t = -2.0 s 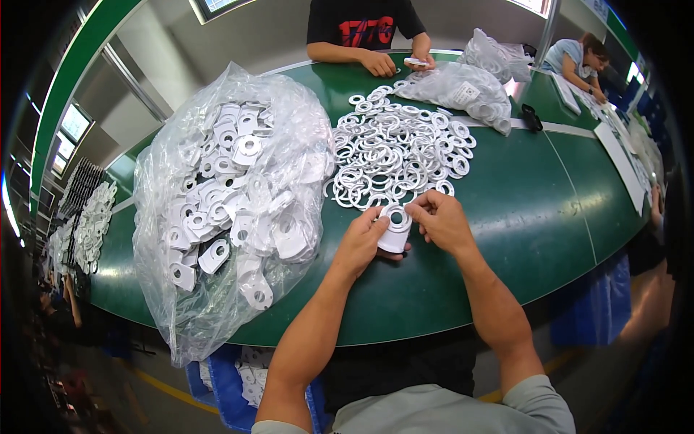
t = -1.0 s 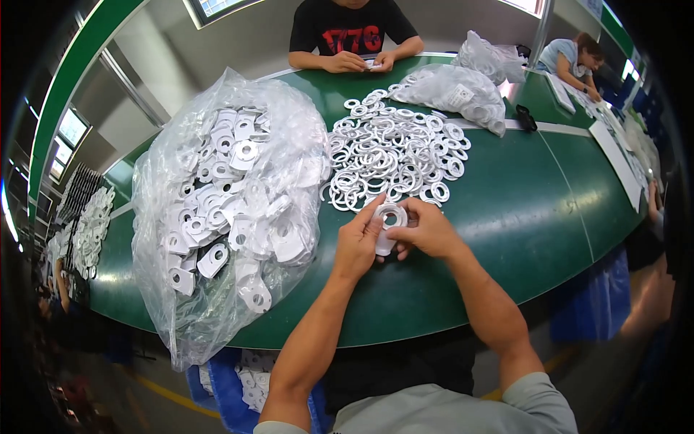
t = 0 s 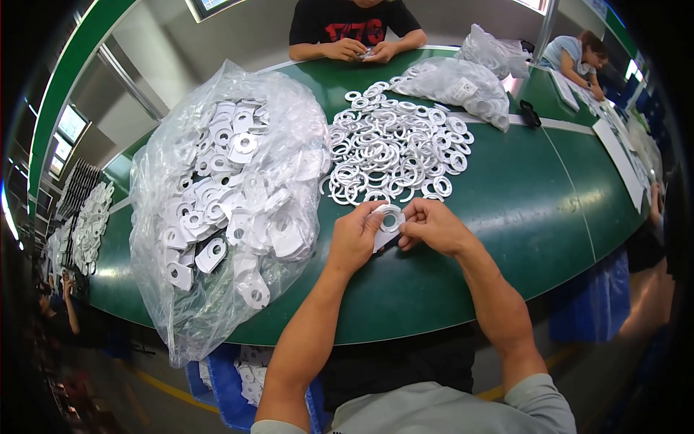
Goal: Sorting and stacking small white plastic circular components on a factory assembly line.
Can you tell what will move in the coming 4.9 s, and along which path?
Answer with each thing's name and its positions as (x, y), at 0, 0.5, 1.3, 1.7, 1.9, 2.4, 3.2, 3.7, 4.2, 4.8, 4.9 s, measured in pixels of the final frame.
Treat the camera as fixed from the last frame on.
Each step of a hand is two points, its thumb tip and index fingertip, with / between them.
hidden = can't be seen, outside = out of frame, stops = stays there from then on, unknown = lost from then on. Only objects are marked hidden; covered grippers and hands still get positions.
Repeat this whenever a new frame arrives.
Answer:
white plastic plate with round hole: (386, 227) (375, 230) (372, 264) hidden hidden hidden hidden hidden hidden hidden hidden
white plastic plate with round hole: (211, 255) (211, 255) (211, 255) (211, 255) (212, 249) (343, 209) (387, 225) (374, 217) (390, 233) (386, 222) (386, 221)
thin white plastic ring: hidden hidden hidden (433, 209) (433, 209) (433, 209) (433, 209) (418, 202) (406, 239) (389, 209) (389, 208)
left hand: (380, 213)/(385, 205) (372, 212)/(376, 214) (370, 256)/(369, 254) (208, 282)/(198, 266) (218, 265)/(204, 240) (356, 216)/(327, 192) (387, 216)/(389, 208) (372, 206)/(377, 203) (390, 221)/(392, 217) (369, 204)/(388, 204) (368, 203)/(387, 204)
right hand: (401, 225)/(400, 223) (392, 231)/(384, 206) (414, 196)/(411, 207) (432, 180)/(429, 195) (449, 169)/(445, 180) (443, 187)/(451, 181) (416, 197)/(424, 191) (420, 203)/(424, 206) (412, 221)/(411, 219) (405, 203)/(406, 211) (405, 203)/(407, 211)

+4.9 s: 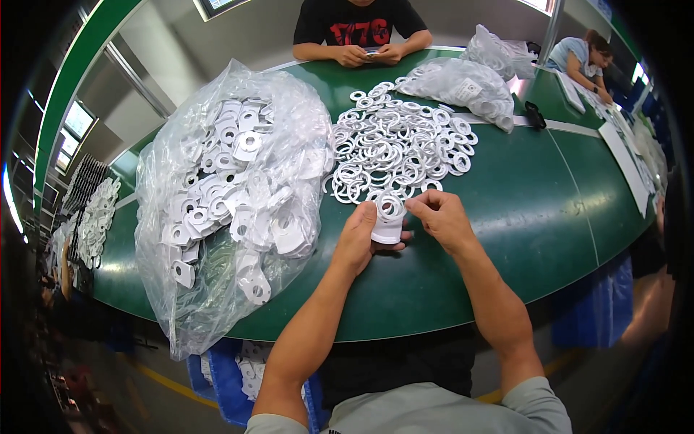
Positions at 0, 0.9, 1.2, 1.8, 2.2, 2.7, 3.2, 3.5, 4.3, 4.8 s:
white plastic plate with round hole: (388, 220) (394, 221) (389, 224) (385, 229) (382, 220) (369, 227) (370, 224) (349, 257) (359, 266) hidden
thin white plastic ring: (390, 207) (396, 214) (391, 214) (389, 221) (391, 216) (376, 218) (380, 220) (356, 256) (369, 266) hidden
left hand: (370, 202)/(390, 203) (388, 217)/(391, 210) (383, 211)/(388, 201) (380, 214)/(383, 207) (389, 232)/(380, 208) (377, 221)/(374, 209) (381, 219)/(378, 217) (347, 243)/(344, 239) (365, 255)/(360, 252) (219, 312)/(217, 306)
right hand: (407, 202)/(410, 210) (391, 229)/(404, 214) (394, 225)/(398, 220) (400, 223)/(399, 225) (401, 223)/(400, 217) (391, 225)/(389, 205) (390, 217)/(394, 214) (406, 212)/(405, 206) (378, 259)/(378, 252) (407, 207)/(404, 211)

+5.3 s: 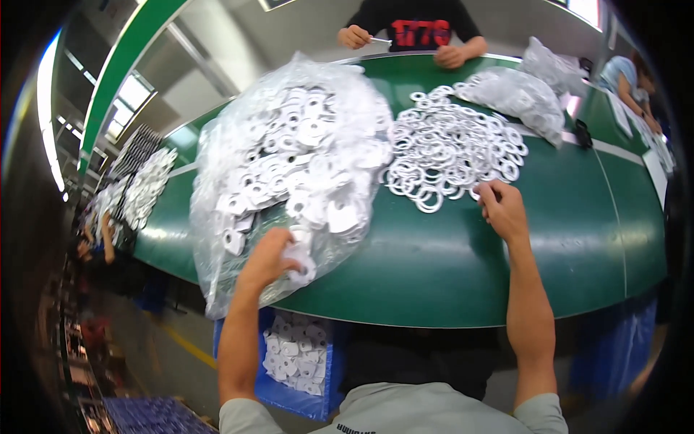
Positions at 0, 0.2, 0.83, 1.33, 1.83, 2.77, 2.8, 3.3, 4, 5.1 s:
white plastic plate with round hole: (300, 266) (290, 268) (298, 268) (289, 252) hidden hidden hidden hidden hidden hidden
white plastic plate with round hole: hidden hidden hidden hidden (241, 209) (442, 225) (441, 222) (401, 194) (407, 197) (439, 215)
left hand: (297, 264)/(292, 241) (270, 253)/(264, 238) (296, 245)/(289, 225) (277, 240)/(270, 226) (244, 208)/(235, 200) (443, 221)/(442, 206) (438, 214)/(438, 202) (394, 184)/(395, 182) (403, 187)/(406, 185) (423, 195)/(440, 201)
right hand: (484, 186)/(479, 194) (499, 174)/(493, 180) (512, 171)/(505, 180) (521, 169)/(522, 171) (512, 162)/(516, 164) (447, 213)/(451, 193) (450, 210)/(454, 191) (438, 210)/(440, 203) (458, 194)/(462, 191) (460, 196)/(459, 199)

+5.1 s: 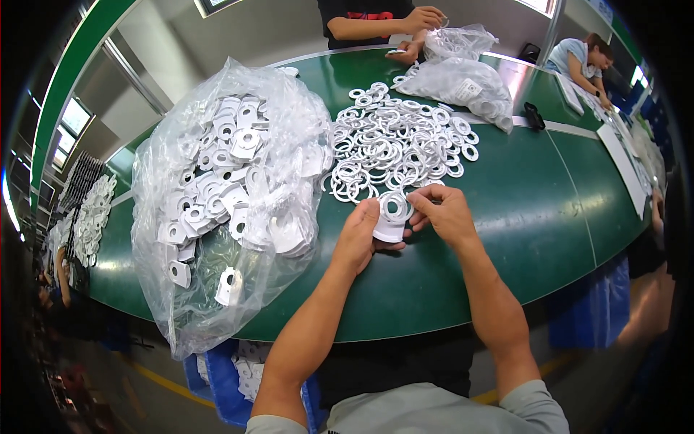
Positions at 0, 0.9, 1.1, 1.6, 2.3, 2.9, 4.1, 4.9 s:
white plastic plate with round hole: (391, 218) (394, 219) (390, 219) (391, 218) (389, 217) (388, 217) (362, 224) (377, 209)
thin white plastic ring: (396, 206) (396, 207) (393, 210) (393, 209) (391, 208) (389, 207) (364, 216) (388, 208)
left hand: (371, 199)/(390, 202) (384, 207)/(393, 203) (381, 210)/(389, 203) (385, 214)/(388, 200) (384, 216)/(384, 186) (377, 209)/(382, 193) (356, 213)/(360, 200) (380, 220)/(370, 190)
right hand: (412, 195)/(411, 198) (403, 202)/(408, 201) (389, 221)/(395, 209) (389, 225)/(401, 214) (393, 224)/(399, 214) (398, 215)/(397, 212) (383, 221)/(384, 225) (398, 221)/(396, 212)

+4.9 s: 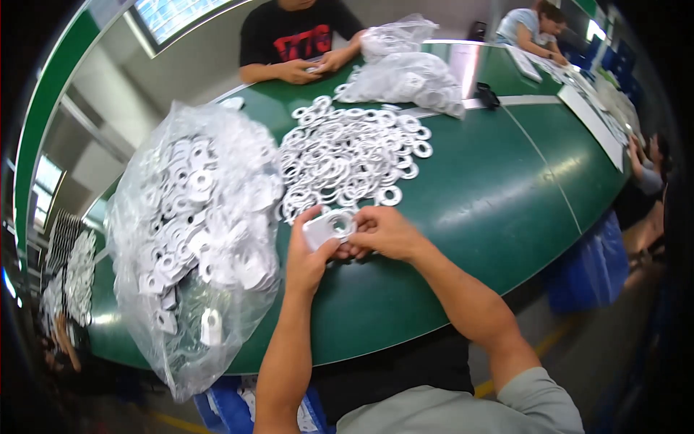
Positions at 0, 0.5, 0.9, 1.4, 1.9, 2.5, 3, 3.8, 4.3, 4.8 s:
white plastic plate with round hole: (330, 229) (337, 234) (319, 254) (291, 254) (235, 394) hidden hidden hidden hidden hidden
white plastic plate with round hole: (211, 328) (211, 328) (211, 328) (211, 328) (211, 328) (195, 309) (312, 223) (324, 220) (327, 241) (323, 236)
thin white plastic ring: (342, 225) (350, 230) (317, 279) (274, 341) (239, 391) hidden hidden hidden hidden hidden
left hand: (334, 239)/(320, 211) (333, 241)/(327, 222) (323, 233)/(325, 238) (283, 237)/(287, 235) (225, 381)/(227, 377) (203, 318)/(188, 304) (311, 221)/(304, 203) (332, 236)/(329, 208) (330, 234)/(325, 221) (309, 219)/(318, 214)
right hand: (352, 237)/(350, 227) (351, 228)/(352, 220) (326, 238)/(336, 233) (313, 241)/(321, 241) (366, 203)/(367, 216) (390, 179)/(390, 193) (387, 202)/(399, 193) (366, 205)/(367, 197) (349, 227)/(344, 223) (345, 230)/(343, 226)

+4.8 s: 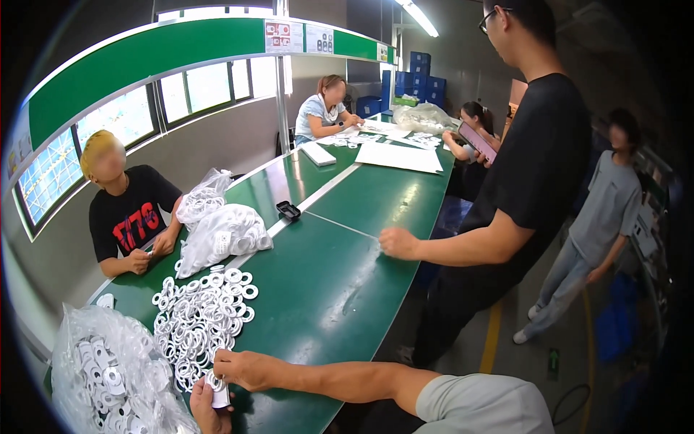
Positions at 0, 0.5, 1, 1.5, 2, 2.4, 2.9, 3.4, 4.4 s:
thin white plastic ring: (225, 373) (225, 373) (225, 373) (225, 373) (225, 373) (225, 373) (225, 373) (225, 373) (239, 359)
left hand: (202, 382)/(207, 375) (218, 384)/(211, 376) (215, 380)/(215, 375) (207, 380)/(207, 375) (208, 378)/(208, 374) (212, 379)/(212, 375) (212, 377)/(212, 374) (212, 378)/(212, 374) (219, 377)/(217, 367)
right hand: (227, 379)/(223, 376) (225, 376)/(224, 361) (239, 330)/(239, 327) (243, 319)/(239, 311) (227, 316)/(223, 310) (230, 317)/(228, 311) (243, 297)/(245, 296) (242, 302)/(245, 302) (237, 350)/(238, 350)

